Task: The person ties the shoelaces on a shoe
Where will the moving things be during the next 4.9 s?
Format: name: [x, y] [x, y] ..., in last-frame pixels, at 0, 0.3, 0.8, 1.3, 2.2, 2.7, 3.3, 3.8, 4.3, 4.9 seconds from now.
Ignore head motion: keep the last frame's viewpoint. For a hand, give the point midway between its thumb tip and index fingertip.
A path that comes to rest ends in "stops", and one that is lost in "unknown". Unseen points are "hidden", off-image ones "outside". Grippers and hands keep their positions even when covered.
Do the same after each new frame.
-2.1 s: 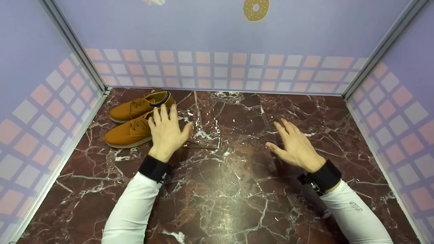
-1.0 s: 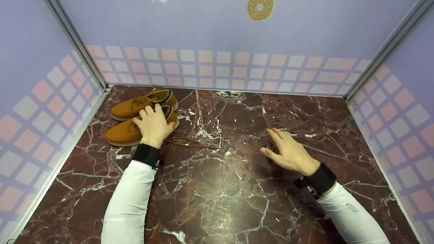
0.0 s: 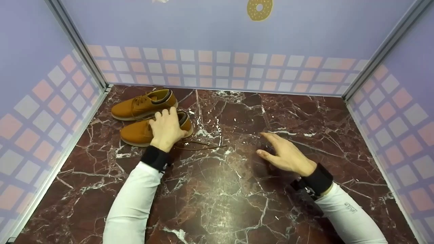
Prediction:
tan leather lace-up shoe: [155, 131] [162, 131] [178, 133] [200, 138] [233, 149] [239, 153] [242, 157] stops
left hand: [179, 121] [186, 123] [201, 128] [218, 138] [246, 160] [245, 168] [246, 165] [227, 149] [229, 150] [230, 153]

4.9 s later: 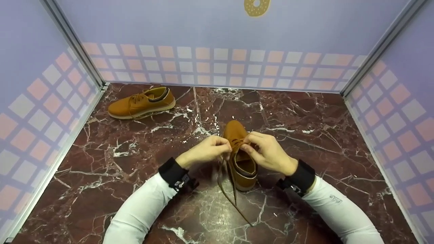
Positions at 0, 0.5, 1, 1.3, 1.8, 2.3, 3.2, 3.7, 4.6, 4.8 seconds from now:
left hand: [228, 150] [231, 143] [236, 135] [233, 128] [238, 118] [239, 124] [244, 96] [239, 127] [247, 142] [246, 140]
right hand: [240, 144] [245, 137] [250, 132] [254, 126] [259, 113] [260, 112] [260, 115] [261, 114] [240, 101] [235, 110]

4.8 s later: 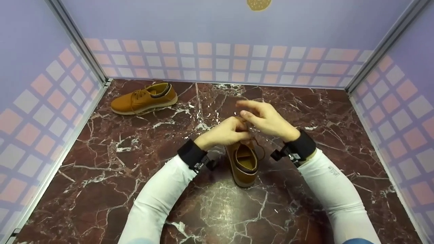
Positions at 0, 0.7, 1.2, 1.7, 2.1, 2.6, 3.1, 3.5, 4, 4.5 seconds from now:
left hand: [247, 136] [245, 123] [244, 122] [244, 123] [242, 122] [242, 124] [241, 124] [239, 123] [227, 112] [208, 109]
right hand: [237, 106] [251, 135] [248, 137] [240, 130] [239, 132] [244, 135] [256, 116] [263, 98] [259, 97] [265, 103]

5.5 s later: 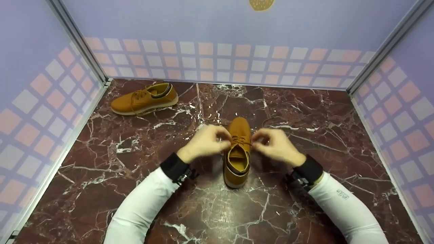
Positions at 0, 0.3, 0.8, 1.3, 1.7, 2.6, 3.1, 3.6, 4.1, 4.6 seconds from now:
left hand: [227, 138] [229, 143] [225, 146] [229, 139] [231, 138] [236, 131] stops
right hand: [251, 139] [250, 145] [251, 151] [252, 153] [252, 154] [254, 157] [255, 150] [259, 128] [254, 117] [241, 106]

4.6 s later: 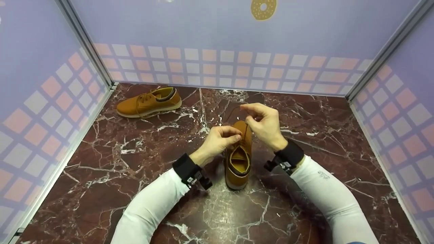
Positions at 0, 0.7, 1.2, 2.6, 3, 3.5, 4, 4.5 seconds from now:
left hand: [239, 133] [240, 135] [238, 135] [234, 128] [224, 138] [210, 143] [218, 134] [225, 122]
right hand: [243, 110] [222, 112] [213, 125] [239, 131] stops

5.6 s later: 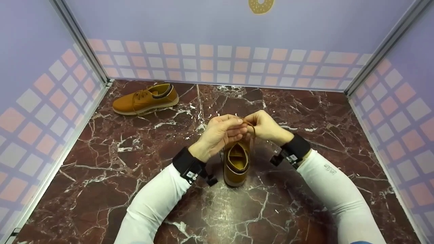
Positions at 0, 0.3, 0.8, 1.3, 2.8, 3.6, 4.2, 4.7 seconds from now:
left hand: [240, 120] [244, 135] [249, 148] [234, 128] [236, 130] stops
right hand: [239, 128] [239, 127] [236, 127] [236, 128] [242, 143] [241, 138] [236, 133] [238, 137]

